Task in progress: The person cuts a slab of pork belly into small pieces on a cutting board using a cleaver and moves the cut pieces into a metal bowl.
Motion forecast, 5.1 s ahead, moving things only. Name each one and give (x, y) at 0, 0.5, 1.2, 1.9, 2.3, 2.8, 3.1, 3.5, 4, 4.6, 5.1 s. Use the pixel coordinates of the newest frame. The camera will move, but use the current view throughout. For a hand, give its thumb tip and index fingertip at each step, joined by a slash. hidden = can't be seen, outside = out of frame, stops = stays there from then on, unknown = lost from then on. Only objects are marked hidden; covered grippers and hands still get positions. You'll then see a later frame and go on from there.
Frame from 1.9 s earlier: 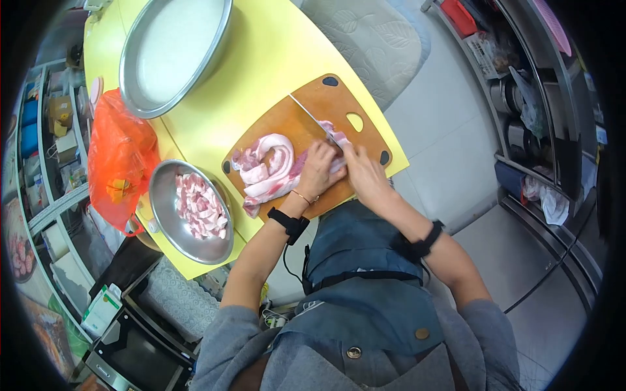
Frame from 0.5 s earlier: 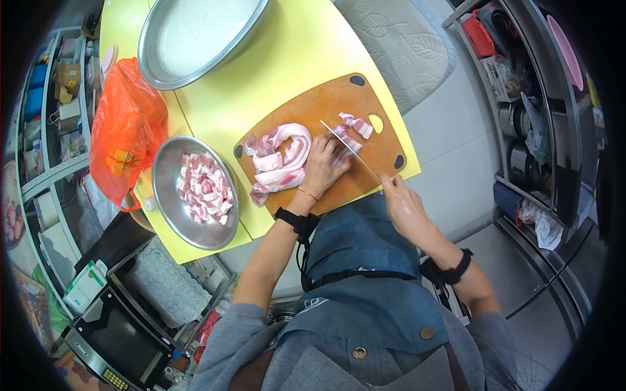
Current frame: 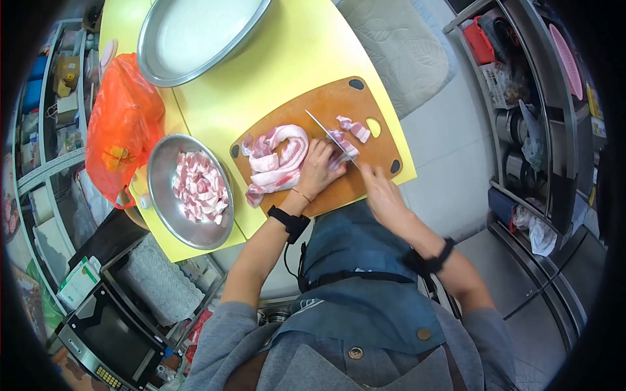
cleaver with green handle: (332, 137) (349, 159) (331, 154) (325, 140) (337, 154) (349, 148) (358, 144) (345, 153) (357, 158) stops
curled pork belly strip: (283, 145) (283, 145) (283, 145) (283, 145) (283, 145) (283, 145) (283, 145) (283, 145) (276, 143) (271, 151) (266, 137)
pile of cut pork pieces: (354, 129) (354, 129) (354, 129) (354, 129) (354, 129) (360, 145) (351, 162) stops
left hand: (341, 164)/(337, 150) (340, 162)/(333, 149) (342, 177)/(337, 162) (340, 177)/(335, 162) (339, 178)/(336, 163) (330, 189)/(330, 168) (328, 169)/(323, 154) (327, 165)/(321, 152) (295, 169)/(289, 149) (270, 164)/(278, 150) (320, 180)/(318, 161)
right hand: (372, 189)/(365, 167) (384, 205)/(377, 182) (373, 202)/(365, 181) (365, 198)/(358, 176) (368, 203)/(363, 183) (378, 190)/(374, 174) (384, 188)/(383, 170) (373, 197)/(372, 178) (383, 203)/(382, 183) (386, 207)/(387, 188) (386, 207)/(385, 188)

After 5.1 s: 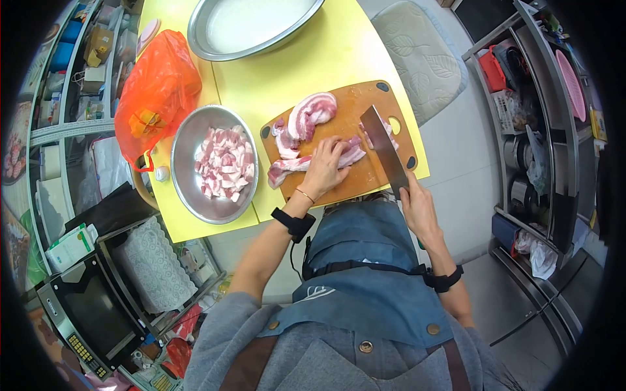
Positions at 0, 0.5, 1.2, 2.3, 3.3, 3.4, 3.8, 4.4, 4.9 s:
cleaver with green handle: (383, 146) (353, 149) (348, 144) (353, 139) (345, 137) (345, 137) (358, 151) (343, 124) (362, 139)
right hand: (404, 189)/(404, 172) (387, 194)/(381, 174) (379, 192)/(374, 171) (389, 180)/(382, 165) (376, 187)/(371, 164) (375, 187)/(371, 163) (383, 200)/(380, 176) (372, 176)/(368, 154) (387, 184)/(383, 162)

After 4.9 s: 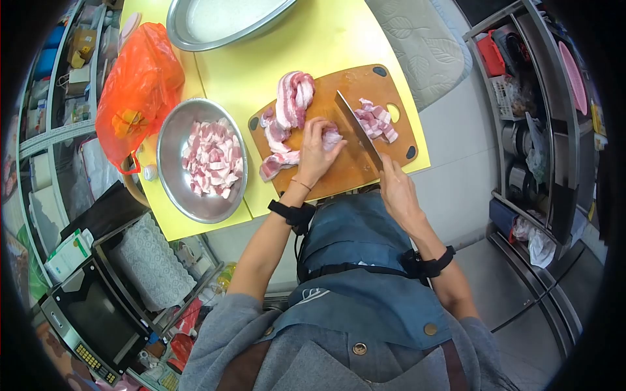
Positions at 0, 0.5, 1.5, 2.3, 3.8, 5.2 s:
cleaver with green handle: (359, 129) (332, 139) (338, 153) (341, 145) (210, 144) (368, 139)
long pork belly strip: (299, 155) (293, 158) (291, 156) (296, 160) (265, 200) (271, 189)
pile of cut pork pieces: (376, 121) (371, 124) (371, 124) (370, 124) (192, 168) (212, 154)
left hand: (339, 142)/(331, 128) (332, 156)/(326, 145) (330, 154)/(322, 139) (339, 164)/(332, 157) (194, 174)/(177, 162) (279, 167)/(277, 152)
right hand: (387, 178)/(382, 155) (367, 188)/(361, 165) (372, 196)/(364, 173) (372, 183)/(368, 165) (254, 168)/(246, 147) (388, 179)/(389, 168)

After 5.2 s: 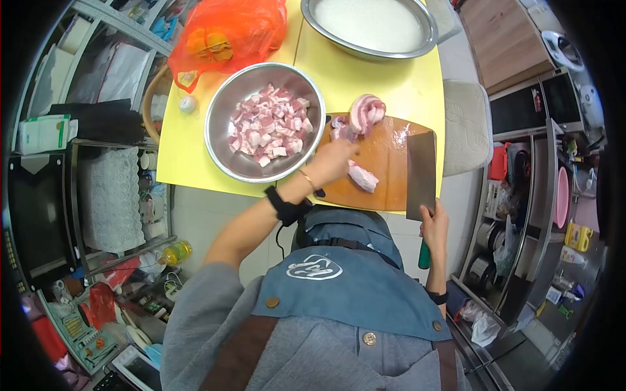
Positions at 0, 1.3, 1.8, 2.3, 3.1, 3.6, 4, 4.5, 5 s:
cleaver with green handle: (421, 174) (438, 180) (415, 159) (411, 163) (410, 163) (407, 155) (414, 153) (403, 165) (399, 154)
long pork belly strip: (354, 171) (404, 167) (403, 165) (404, 165) (398, 161) (396, 158) (404, 157) (393, 158) (392, 157)
left hand: (346, 162)/(350, 150) (389, 176)/(390, 163) (401, 178)/(405, 168) (400, 177)/(407, 164) (401, 175)/(404, 163) (399, 166)/(401, 157) (397, 167)/(397, 157) stops
right hand: (423, 207)/(425, 200) (442, 215)/(444, 206) (423, 205)/(425, 190) (417, 210)/(420, 193) (416, 207)/(419, 190) (415, 196)/(417, 181) (425, 202)/(426, 185) (415, 213)/(417, 193) (411, 199)/(411, 181)

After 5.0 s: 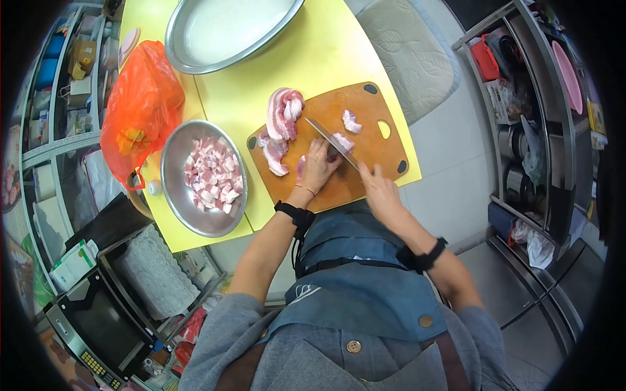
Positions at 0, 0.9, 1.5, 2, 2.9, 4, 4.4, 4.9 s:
cleaver with green handle: (331, 142) (322, 135) (354, 141) (344, 152) (323, 130) (334, 150) (346, 163) (347, 162)
long pork belly strip: (316, 158) (318, 181) (332, 163) (325, 167) (325, 165) (332, 165) stops
pile of cut pork pieces: (351, 122) (351, 122) (355, 128) (358, 135) stops
left hand: (339, 156)/(334, 139) (347, 181)/(348, 168) (348, 160)/(342, 152) (346, 163)/(341, 152) (346, 163)/(343, 147) (344, 166)/(336, 159) stops
right hand: (369, 183)/(360, 163) (360, 171)/(355, 156) (388, 185)/(382, 167) (381, 198)/(375, 176) (364, 173)/(355, 153) (374, 193)/(368, 174) (380, 207)/(375, 187) (379, 202)/(372, 183)

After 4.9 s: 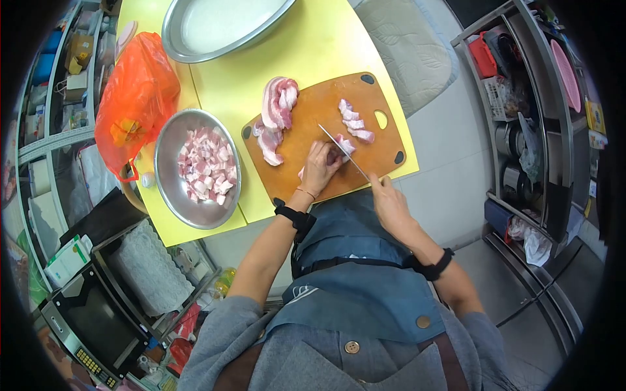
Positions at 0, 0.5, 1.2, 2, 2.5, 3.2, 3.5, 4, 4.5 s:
cleaver with green handle: (343, 152) (345, 154) (339, 125) (339, 153) (330, 137) (345, 130) (324, 135) (339, 158) (336, 157)
left hand: (339, 157)/(335, 145) (332, 152)/(327, 143) (335, 153)/(327, 141) (333, 152)/(328, 142) (334, 155)/(330, 148) (337, 145)/(329, 137) (328, 155)/(320, 147) stops
right hand: (376, 192)/(368, 172) (377, 191)/(368, 171) (374, 170)/(366, 150) (373, 195)/(366, 174) (365, 182)/(358, 161) (375, 170)/(368, 151) (362, 177)/(357, 161) (374, 203)/(367, 183) (359, 191)/(358, 176)

